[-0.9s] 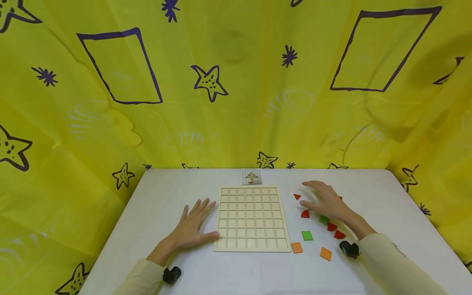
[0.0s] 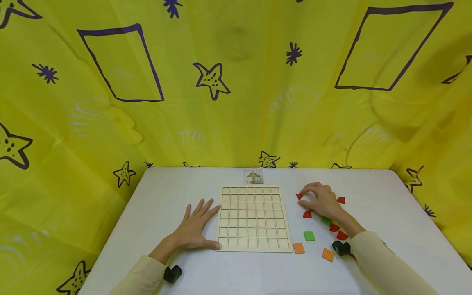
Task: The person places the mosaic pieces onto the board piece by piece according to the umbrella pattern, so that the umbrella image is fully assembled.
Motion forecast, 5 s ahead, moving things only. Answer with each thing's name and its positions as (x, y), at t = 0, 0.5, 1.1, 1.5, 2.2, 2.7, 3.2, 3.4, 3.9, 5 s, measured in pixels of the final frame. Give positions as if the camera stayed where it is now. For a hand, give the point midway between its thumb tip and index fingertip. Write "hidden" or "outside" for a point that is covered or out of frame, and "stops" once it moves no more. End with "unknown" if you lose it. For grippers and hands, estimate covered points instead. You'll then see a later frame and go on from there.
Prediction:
red triangle mosaic piece: (299, 196) (299, 196) (299, 196) (300, 196) (291, 189) (274, 190) (257, 193) (255, 194) (251, 196) (249, 199)
right hand: (303, 200) (303, 199) (303, 198) (304, 197) (296, 191) (279, 191) (262, 195) (259, 195) (255, 197) (253, 199)

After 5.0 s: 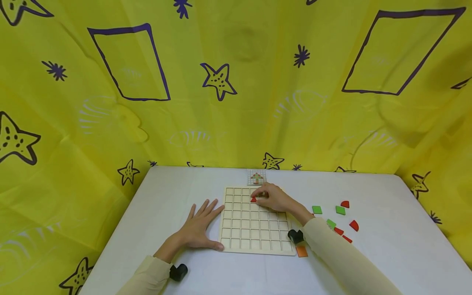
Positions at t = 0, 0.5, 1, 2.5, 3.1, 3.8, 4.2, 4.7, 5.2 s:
right hand: (257, 201) (256, 201) (263, 197) (349, 205) (357, 223) stops

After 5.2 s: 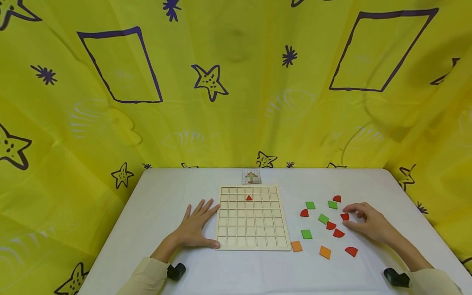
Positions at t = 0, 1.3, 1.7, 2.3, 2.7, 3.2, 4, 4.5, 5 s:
red quarter-circle mosaic piece: (345, 216) (336, 206) (318, 199) (289, 196) (272, 197) (259, 201) (258, 205) stops
right hand: (347, 219) (340, 209) (324, 202) (293, 198) (276, 199) (263, 202) stops

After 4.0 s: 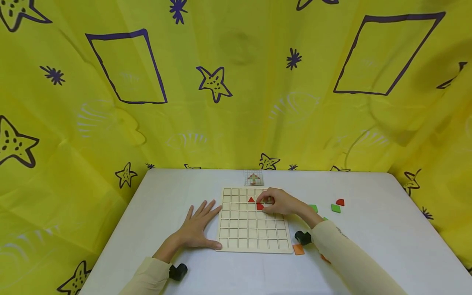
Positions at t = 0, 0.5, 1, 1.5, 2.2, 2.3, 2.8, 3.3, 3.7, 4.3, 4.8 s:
green square mosaic piece: (314, 208) (314, 208) (314, 208) (314, 208) (314, 208) (314, 208) (314, 208) (313, 208) (313, 209) (315, 203) (304, 197)
right hand: (263, 209) (263, 209) (264, 206) (289, 202) (321, 204) (320, 205) (318, 209) (319, 211) (319, 211) (321, 205) (310, 200)

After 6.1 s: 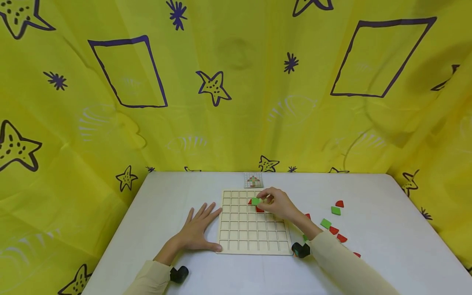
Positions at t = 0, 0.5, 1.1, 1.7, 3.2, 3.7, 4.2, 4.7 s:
right hand: (261, 204) (258, 208) (257, 209) (256, 210) (305, 212) (311, 219) stops

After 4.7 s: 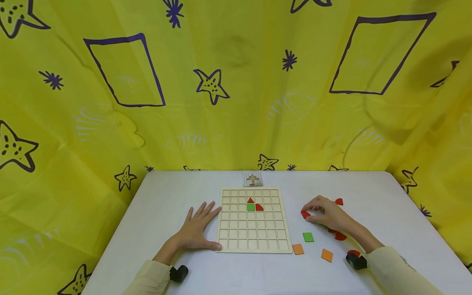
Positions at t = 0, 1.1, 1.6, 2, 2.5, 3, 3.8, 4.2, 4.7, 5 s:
red quarter-circle mosaic piece: (305, 214) (292, 208) (275, 211) (269, 213) stops
right hand: (308, 216) (295, 210) (278, 213) (271, 216) (270, 217) (270, 217) (280, 212) (298, 207) (327, 207) (336, 208)

